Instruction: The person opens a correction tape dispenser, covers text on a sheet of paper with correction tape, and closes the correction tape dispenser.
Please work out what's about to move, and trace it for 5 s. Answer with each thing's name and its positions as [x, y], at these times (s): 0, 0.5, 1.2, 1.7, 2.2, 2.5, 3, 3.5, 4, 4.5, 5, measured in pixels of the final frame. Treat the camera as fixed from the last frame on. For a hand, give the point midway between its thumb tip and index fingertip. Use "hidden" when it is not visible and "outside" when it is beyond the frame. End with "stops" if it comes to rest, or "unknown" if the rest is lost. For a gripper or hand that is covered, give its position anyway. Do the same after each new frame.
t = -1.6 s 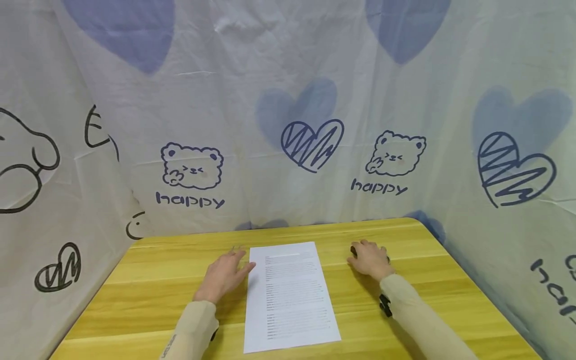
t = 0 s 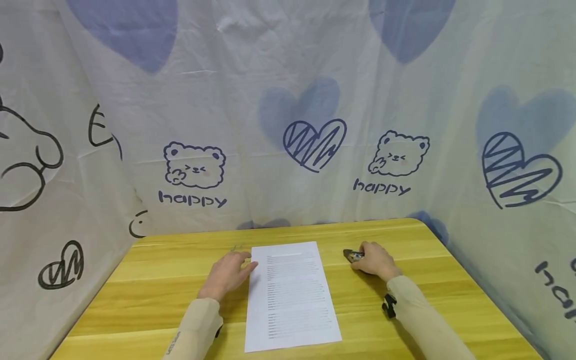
black and yellow correction tape dispenser: [360, 258] [348, 254] [323, 251] [309, 253] [299, 257] [297, 257] [298, 259] [300, 265] [300, 268] [300, 267] [306, 259]
small dark correction tape cap: [347, 253] [334, 249] [307, 249] [292, 253] [281, 257] [278, 255] [280, 258] [282, 264] [281, 268] [276, 267] hidden
left hand: [255, 256] [260, 256] [267, 254] [276, 253] [278, 252] [283, 252] [286, 252] [289, 259] [287, 265] [284, 264] [273, 257]
right hand: [350, 256] [337, 253] [314, 248] [301, 250] [291, 254] [290, 252] [288, 254] [289, 260] [289, 264] [291, 263] [300, 256]

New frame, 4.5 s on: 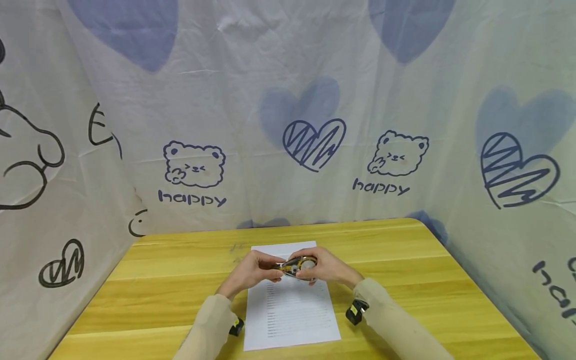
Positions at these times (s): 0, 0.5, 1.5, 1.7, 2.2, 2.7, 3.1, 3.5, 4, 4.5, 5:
black and yellow correction tape dispenser: [299, 266] [306, 258] [302, 254] [300, 252] [296, 252] [291, 257] [290, 255] [287, 253] stops
left hand: [283, 263] [272, 256] [268, 254] [266, 257] [269, 266] [269, 274] stops
right hand: [290, 263] [299, 255] [295, 255] [294, 254] [291, 255] [287, 259] [286, 258] stops

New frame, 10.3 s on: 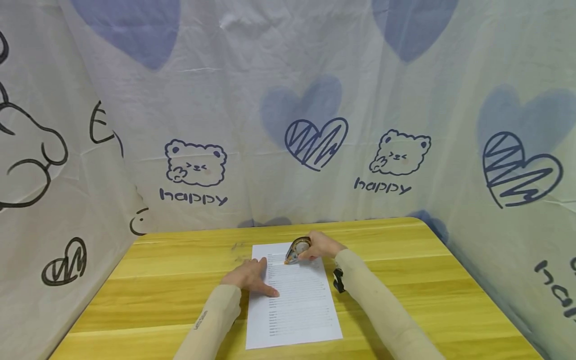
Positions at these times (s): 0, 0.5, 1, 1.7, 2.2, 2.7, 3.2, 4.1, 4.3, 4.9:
right hand: [298, 252] [299, 252] [301, 252] [303, 252] [302, 252] [303, 252] [304, 251] [307, 249] stops

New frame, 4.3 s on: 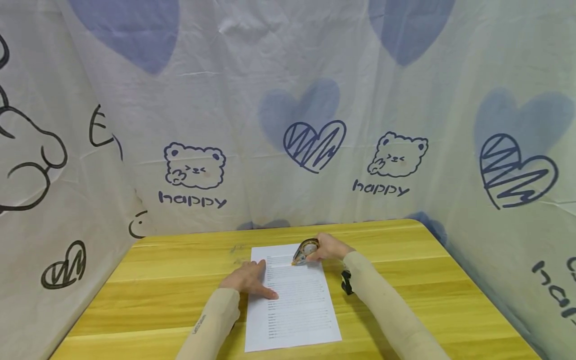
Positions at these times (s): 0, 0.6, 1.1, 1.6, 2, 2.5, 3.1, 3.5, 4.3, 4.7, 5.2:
black and yellow correction tape dispenser: [306, 251] [308, 251] [310, 251] [310, 251] [310, 250] [311, 250] [313, 250] [315, 250] stops
right hand: [306, 251] [308, 252] [308, 252] [310, 254] [310, 253] [311, 254] [312, 254] [315, 252] stops

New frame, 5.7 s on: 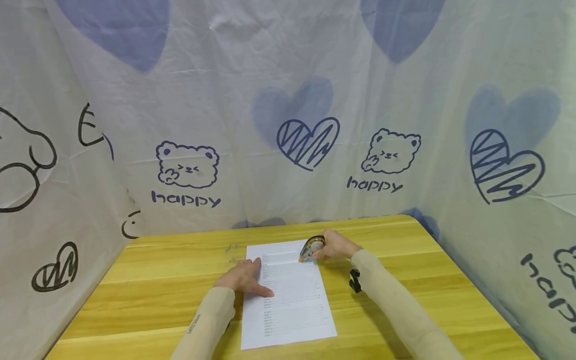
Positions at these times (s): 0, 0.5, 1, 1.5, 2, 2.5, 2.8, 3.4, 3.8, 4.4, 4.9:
black and yellow correction tape dispenser: [312, 248] [314, 247] [318, 241] [318, 243] [312, 245] [311, 245] [308, 248] [303, 250] stops
small dark correction tape cap: hidden hidden hidden [257, 260] [252, 260] [253, 258] [257, 259] [267, 261] [272, 262] [277, 257] [278, 256]
left hand: [265, 271] [265, 271] [266, 267] [258, 261] [255, 254] [265, 258] [263, 255] [268, 252] [273, 254] [279, 253] [280, 252]
right hand: [312, 251] [312, 249] [313, 246] [312, 247] [307, 248] [304, 249] [302, 250] [298, 252] [297, 250] [294, 249] [292, 249]

